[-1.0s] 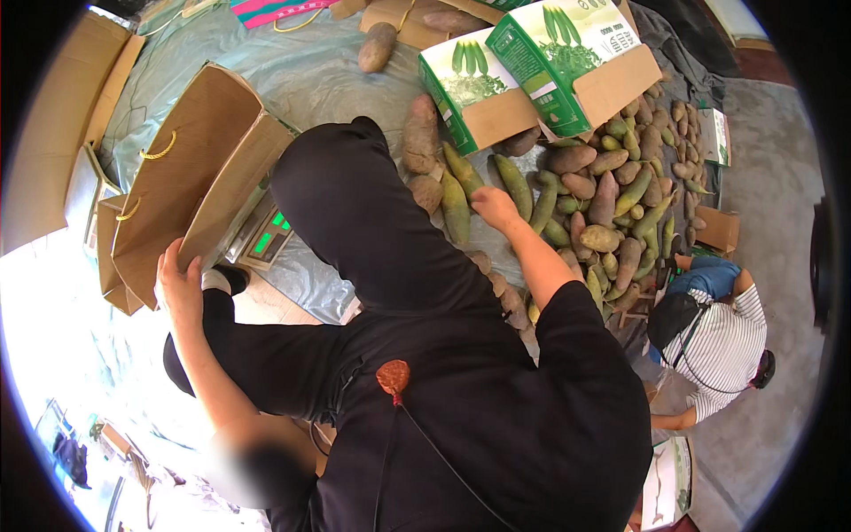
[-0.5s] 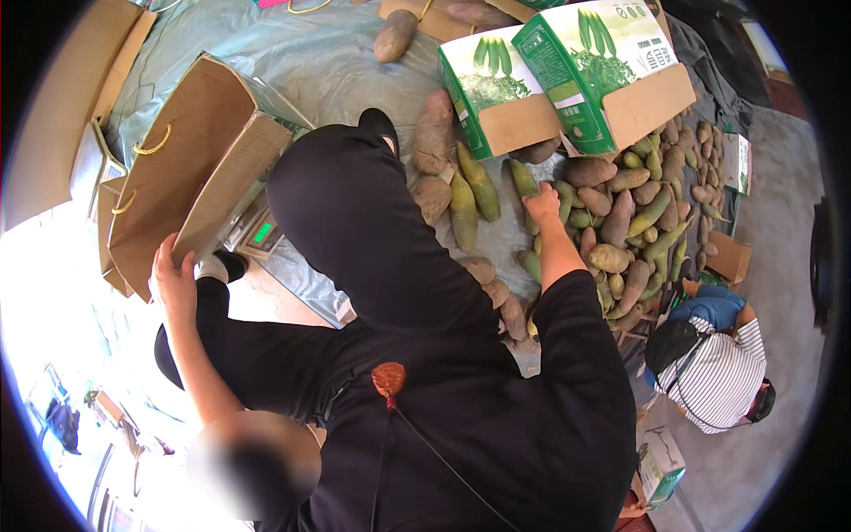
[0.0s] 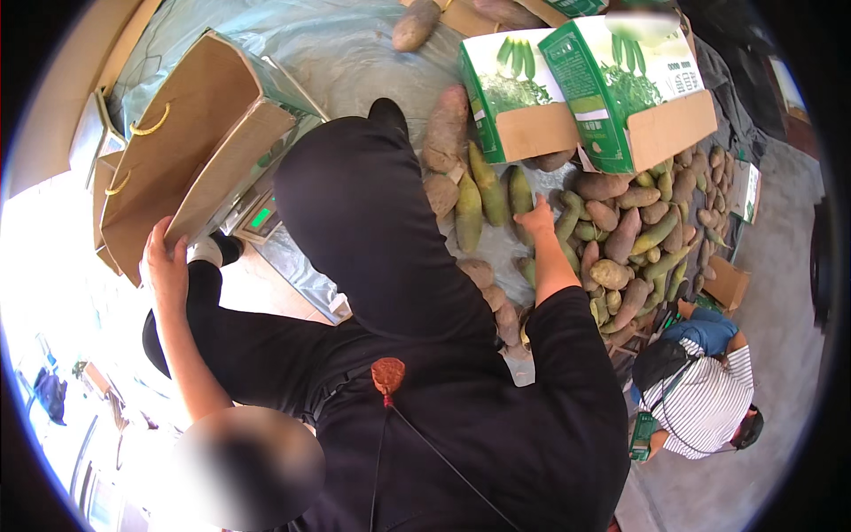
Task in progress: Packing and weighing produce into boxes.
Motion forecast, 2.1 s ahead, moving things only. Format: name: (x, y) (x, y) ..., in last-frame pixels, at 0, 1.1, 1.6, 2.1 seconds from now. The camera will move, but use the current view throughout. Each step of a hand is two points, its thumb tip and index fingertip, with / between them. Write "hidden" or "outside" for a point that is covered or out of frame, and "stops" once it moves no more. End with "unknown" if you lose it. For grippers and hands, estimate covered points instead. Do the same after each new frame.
long green radish: (520, 196) (469, 93) (138, 149) (217, 166)
left hand: (179, 238)/(169, 218) (195, 235)/(190, 222) stops
right hand: (519, 217)/(543, 193) (471, 141)/(476, 90) (186, 147)/(149, 118) (232, 138)/(208, 119)

